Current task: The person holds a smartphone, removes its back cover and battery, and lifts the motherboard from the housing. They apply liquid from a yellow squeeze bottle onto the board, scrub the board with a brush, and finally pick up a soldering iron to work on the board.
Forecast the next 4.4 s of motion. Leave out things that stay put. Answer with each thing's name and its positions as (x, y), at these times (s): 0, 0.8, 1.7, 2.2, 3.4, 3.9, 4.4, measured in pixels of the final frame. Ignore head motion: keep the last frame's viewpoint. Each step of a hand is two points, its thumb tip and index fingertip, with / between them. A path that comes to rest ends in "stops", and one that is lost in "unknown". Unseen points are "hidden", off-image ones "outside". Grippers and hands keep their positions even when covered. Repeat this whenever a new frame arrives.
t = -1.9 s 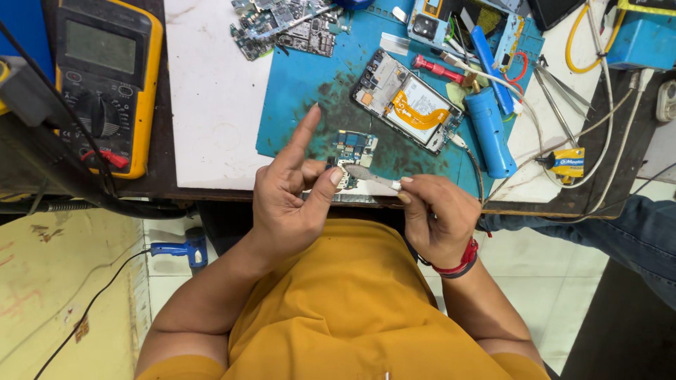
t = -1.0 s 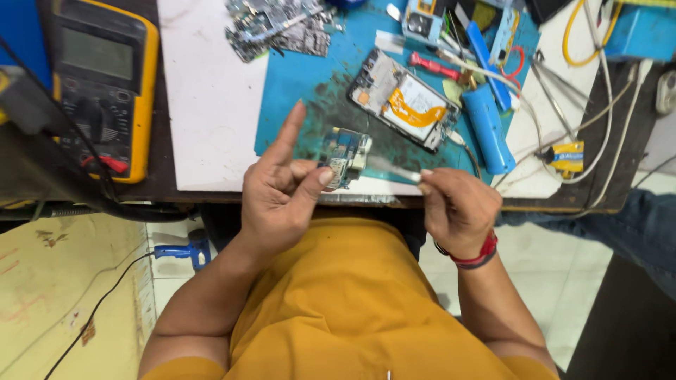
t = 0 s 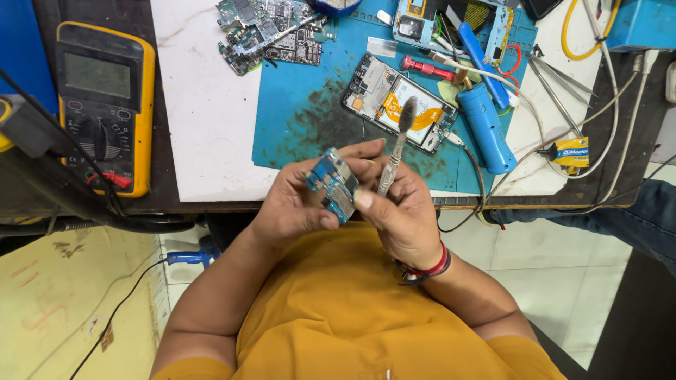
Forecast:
blue phone motherboard: (334, 185) (326, 172) (325, 170) (327, 172) (318, 168) (327, 175) (338, 185)
clear-handled toothbrush: (395, 157) (362, 193) (360, 196) (361, 195) (365, 195) (380, 197) (392, 198)
left hand: (334, 221)/(364, 167) (336, 207)/(345, 158) (334, 204)/(346, 152) (334, 206)/(349, 152) (315, 200)/(343, 152) (315, 202)/(354, 169) (322, 211)/(366, 185)
right hand: (363, 196)/(357, 174) (376, 208)/(370, 191) (375, 213)/(370, 196) (375, 213)/(370, 196) (374, 208)/(371, 194) (384, 203)/(379, 194) (400, 201)/(393, 200)

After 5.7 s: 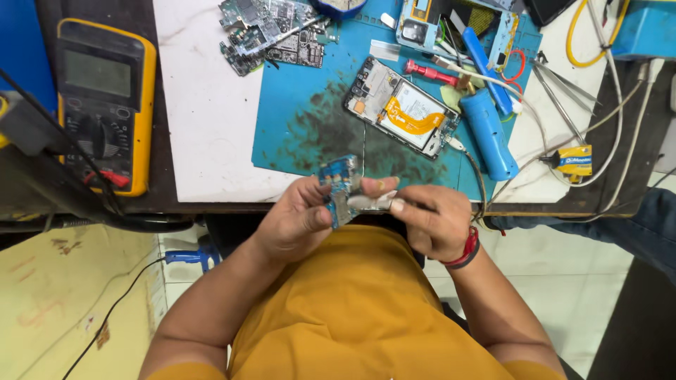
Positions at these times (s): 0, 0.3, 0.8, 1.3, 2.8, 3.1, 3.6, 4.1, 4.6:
blue phone motherboard: (340, 190) (346, 192) (336, 181) (338, 173) (330, 165) (332, 164) (335, 165) (331, 163) (343, 158)
clear-handled toothbrush: (389, 204) (387, 208) (405, 189) (403, 183) (381, 190) (381, 191) (381, 190) (406, 184) (417, 183)
left hand: (324, 218)/(369, 187) (328, 219)/(374, 187) (331, 214)/(367, 174) (343, 187)/(345, 171) (341, 182)/(342, 169) (342, 182)/(345, 171) (341, 181)/(344, 166) (335, 181)/(337, 164) (339, 182)/(344, 170)
right hand: (411, 207)/(394, 206) (405, 205)/(391, 208) (381, 219)/(379, 188) (384, 200)/(389, 163) (387, 198)/(381, 182) (386, 199)/(381, 183) (389, 199)/(384, 184) (408, 192)/(410, 174) (419, 182)/(422, 172)

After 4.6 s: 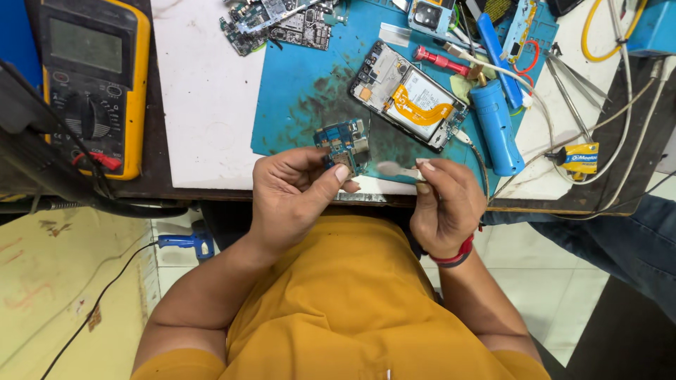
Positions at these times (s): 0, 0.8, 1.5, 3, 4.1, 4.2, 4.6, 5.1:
blue phone motherboard: (344, 147) (356, 171) (361, 172) (338, 151) (340, 149) (339, 148) (343, 152) (345, 153)
clear-handled toothbrush: (419, 175) (413, 172) (409, 180) (392, 182) (387, 183) (403, 172) (432, 164) (418, 174)
left hand: (339, 172)/(346, 159) (346, 190)/(349, 185) (346, 187)/(350, 180) (339, 173)/(343, 162) (338, 171)/(342, 165) (339, 168)/(343, 164) (342, 173)/(347, 170) (344, 172)/(347, 171)
right hand: (421, 174)/(425, 165) (433, 175)/(419, 160) (427, 178)/(416, 171) (392, 186)/(398, 176) (392, 185)/(391, 177) (403, 174)/(410, 165) (427, 173)/(440, 155) (417, 185)/(427, 166)

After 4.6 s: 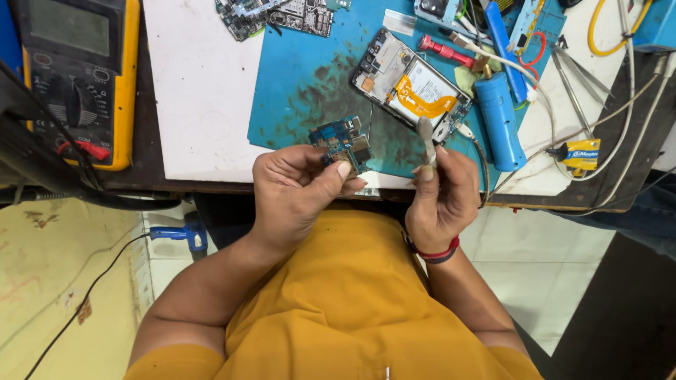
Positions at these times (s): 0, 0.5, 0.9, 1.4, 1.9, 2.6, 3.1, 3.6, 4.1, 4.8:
blue phone motherboard: (341, 145) (344, 146) (346, 144) (348, 150) (344, 142) (329, 113) (338, 123) (340, 127) (344, 151) (347, 149)
clear-handled toothbrush: (431, 158) (417, 169) (413, 179) (390, 176) (386, 173) (427, 95) (419, 152) (398, 173) (375, 183) (376, 192)
left hand: (340, 167)/(346, 164) (342, 166)/(346, 164) (343, 166)/(347, 164) (348, 170)/(353, 164) (344, 167)/(350, 161) (329, 140)/(326, 117) (339, 161)/(323, 72) (348, 154)/(336, 77) (357, 173)/(335, 105) (364, 179)/(343, 98)
right hand: (426, 167)/(439, 149) (416, 180)/(426, 161) (408, 188)/(421, 170) (390, 183)/(397, 170) (387, 181)/(394, 168) (406, 111)/(437, 82) (422, 167)/(431, 150) (398, 192)/(409, 174) (383, 206)/(384, 186) (377, 213)/(376, 191)

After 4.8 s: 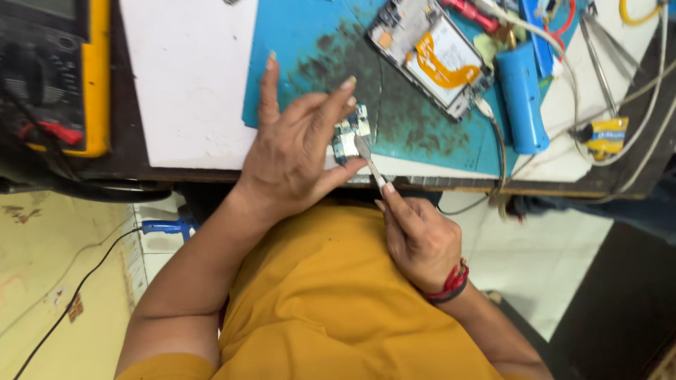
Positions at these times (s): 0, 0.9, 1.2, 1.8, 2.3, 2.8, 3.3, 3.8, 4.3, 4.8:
clear-handled toothbrush: (380, 180) (374, 167) (375, 167) (380, 168) (374, 170) (398, 174) (379, 176) (380, 178) (397, 174) (382, 168)
right hand: (382, 203)/(381, 179) (379, 195)/(382, 172) (381, 195)/(383, 175) (382, 190)/(387, 172) (382, 195)/(382, 176) (396, 189)/(406, 174) (381, 195)/(387, 179) (383, 196)/(388, 183) (394, 189)/(405, 176) (382, 189)/(392, 175)

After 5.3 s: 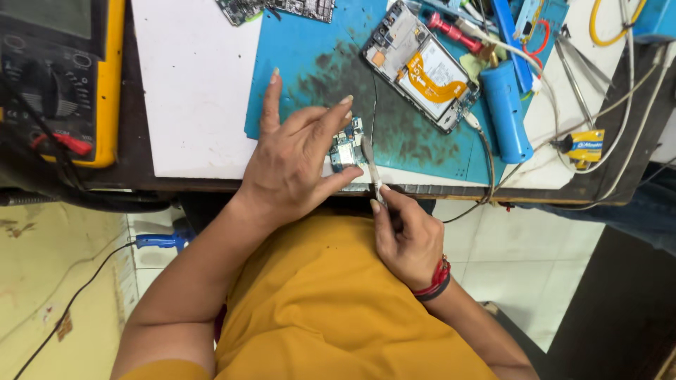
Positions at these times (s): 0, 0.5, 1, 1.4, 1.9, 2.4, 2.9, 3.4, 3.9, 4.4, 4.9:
blue phone motherboard: (345, 146) (345, 146) (348, 159) (345, 158) (347, 157) (345, 157) (345, 157) (322, 121) (296, 120) (317, 131) (329, 126)
clear-handled toothbrush: (377, 185) (398, 178) (400, 175) (394, 182) (395, 181) (387, 180) (387, 180) (422, 190) (415, 188) (419, 187) (387, 174)
left hand: (360, 176)/(343, 95) (358, 173)/(343, 93) (347, 183)/(367, 105) (343, 183)/(366, 109) (346, 183)/(367, 110) (344, 184)/(365, 109) (345, 184)/(364, 107) (305, 152)/(303, 75) (244, 119)/(313, 80) (303, 170)/(298, 75) (342, 147)/(332, 94)
right hand: (375, 199)/(384, 185) (399, 195)/(408, 183) (416, 188)/(409, 177) (412, 191)/(403, 182) (413, 194)/(406, 183) (409, 193)/(402, 183) (407, 194)/(399, 180) (425, 200)/(436, 191) (417, 201)/(427, 188) (421, 200)/(431, 188) (393, 191)/(397, 176)

